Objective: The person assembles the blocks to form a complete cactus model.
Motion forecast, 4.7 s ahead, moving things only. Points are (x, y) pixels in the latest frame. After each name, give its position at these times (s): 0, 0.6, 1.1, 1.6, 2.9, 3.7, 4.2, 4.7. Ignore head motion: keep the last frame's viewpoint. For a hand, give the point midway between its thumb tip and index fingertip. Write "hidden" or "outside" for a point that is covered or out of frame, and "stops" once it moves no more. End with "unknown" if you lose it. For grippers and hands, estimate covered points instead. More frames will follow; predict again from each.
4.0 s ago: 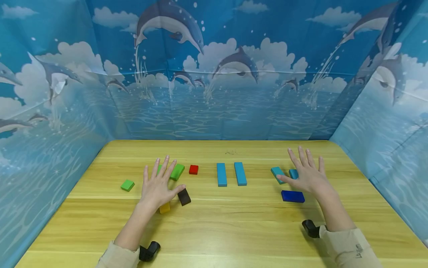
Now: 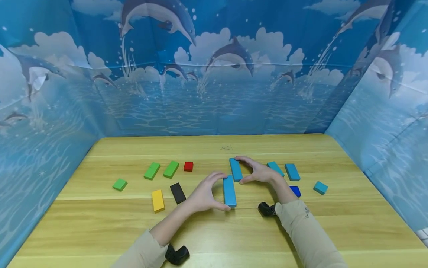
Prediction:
long light blue block: (229, 191) (233, 226) (233, 238) stops
long light blue block: (236, 169) (236, 169) (236, 169) hidden (234, 186) (230, 198) (230, 199) (229, 203)
left hand: (236, 191) (241, 226) (241, 237) (241, 240) (241, 240) (240, 230) (238, 225) (238, 223)

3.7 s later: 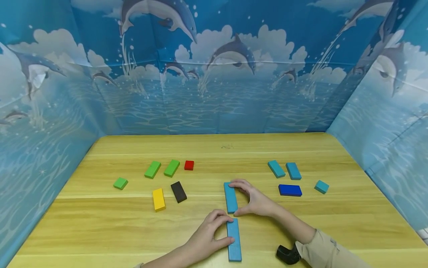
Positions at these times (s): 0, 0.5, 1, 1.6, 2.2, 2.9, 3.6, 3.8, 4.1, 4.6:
left hand: (242, 229) (240, 225) (239, 223) (240, 221) (240, 218) stops
right hand: (237, 198) (237, 194) (237, 198) (237, 199) (237, 199) (237, 199) (268, 174) (291, 169) (318, 171) (330, 186)

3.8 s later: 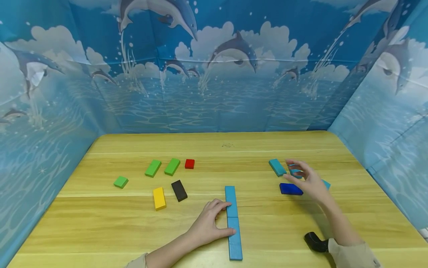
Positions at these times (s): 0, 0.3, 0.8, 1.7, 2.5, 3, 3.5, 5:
small teal square block: (326, 184) (326, 184) (326, 184) (297, 171) (233, 176) (229, 178) stops
right hand: (292, 168) (319, 170) (332, 185) (305, 170) (241, 176) (237, 178) stops

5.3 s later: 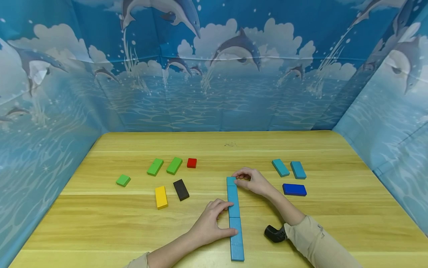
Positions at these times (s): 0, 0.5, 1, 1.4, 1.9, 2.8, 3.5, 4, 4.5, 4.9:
dark blue block: (294, 190) (294, 190) (294, 190) (294, 190) (295, 189) (255, 192) (248, 195) stops
right hand: (240, 179) (254, 171) (293, 174) (307, 186) (307, 189) (267, 192) (260, 196) (259, 196) (282, 171) (304, 165)

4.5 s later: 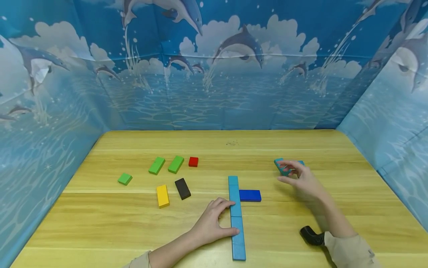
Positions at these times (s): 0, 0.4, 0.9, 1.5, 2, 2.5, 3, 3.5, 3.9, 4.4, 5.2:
medium light blue block: (301, 165) (301, 165) (301, 165) (301, 170) (290, 165) (259, 174) (255, 177) (255, 178) stops
right hand: (284, 170) (307, 165) (311, 168) (311, 169) (299, 165) (268, 174) (263, 177) (264, 174) (264, 176) (264, 177) (270, 168)

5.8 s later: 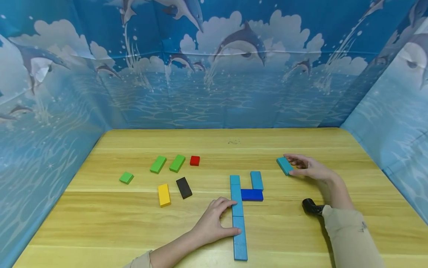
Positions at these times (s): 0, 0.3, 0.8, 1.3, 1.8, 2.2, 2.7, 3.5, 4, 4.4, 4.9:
medium teal block: (286, 166) (285, 166) (282, 165) (259, 158) (254, 160) stops
right hand: (294, 163) (293, 164) (290, 164) (267, 157) (261, 160) (262, 157) (262, 159) (262, 160) (262, 160) (263, 158) (263, 169)

